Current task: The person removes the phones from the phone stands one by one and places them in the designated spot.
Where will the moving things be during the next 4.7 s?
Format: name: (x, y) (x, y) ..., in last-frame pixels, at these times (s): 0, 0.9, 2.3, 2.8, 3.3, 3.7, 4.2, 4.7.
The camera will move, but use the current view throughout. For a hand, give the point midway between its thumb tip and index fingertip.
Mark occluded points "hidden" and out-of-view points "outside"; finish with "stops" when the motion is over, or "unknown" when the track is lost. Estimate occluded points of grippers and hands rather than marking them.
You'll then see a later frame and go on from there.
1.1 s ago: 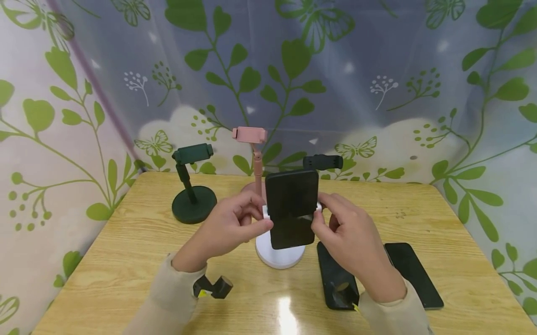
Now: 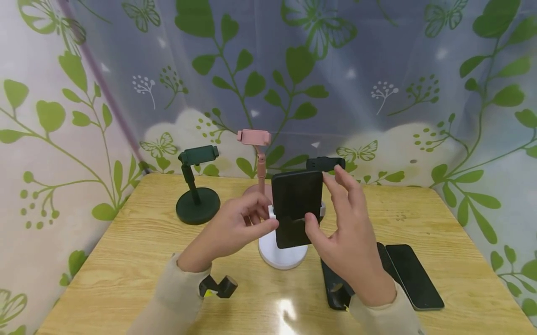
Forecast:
right hand: (314, 193) (280, 183) (274, 189) (276, 184) (275, 187) (275, 187) (277, 188) (281, 192)

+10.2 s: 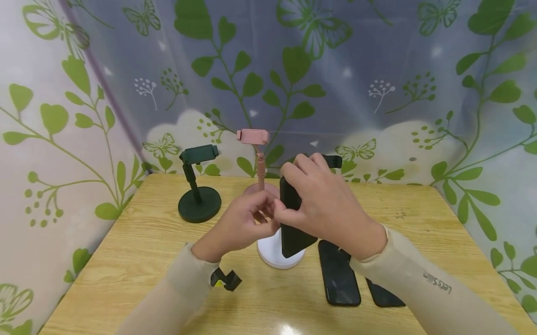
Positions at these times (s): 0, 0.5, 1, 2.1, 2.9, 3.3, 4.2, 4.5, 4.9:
black smartphone: (299, 212) (297, 220) (292, 220) (293, 227) (304, 241) (308, 254) (420, 229) (428, 229) (444, 237)
white phone stand: (281, 234) (281, 235) (281, 233) (284, 232) (294, 236) (295, 237) (300, 233) stops
right hand: (284, 193) (283, 194) (281, 193) (285, 197) (289, 204) (291, 207) (384, 183) (395, 188) (407, 204)

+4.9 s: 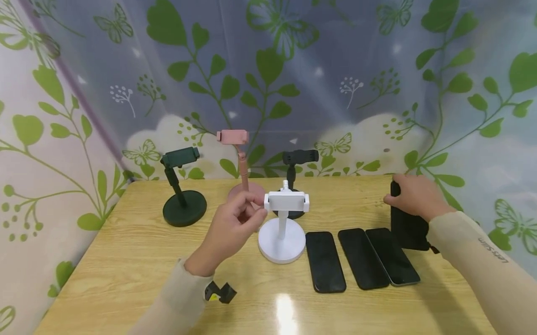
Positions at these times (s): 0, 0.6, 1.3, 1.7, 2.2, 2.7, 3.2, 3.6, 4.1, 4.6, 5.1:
black smartphone: (409, 218) (420, 236) (414, 247) (408, 239) stops
white phone stand: (283, 225) (283, 225) (283, 225) (283, 225) (283, 224) (282, 224) (294, 208) (339, 194) (350, 177) (344, 180) (343, 179)
left hand: (265, 207) (265, 208) (265, 209) (265, 211) (274, 208) (275, 212) (269, 200) (262, 199) (254, 203) (209, 210) (193, 210)
right hand: (383, 192) (390, 212) (385, 221) (378, 212) (292, 209) (280, 206) (294, 193) (338, 177) (351, 161) (345, 164) (343, 165)

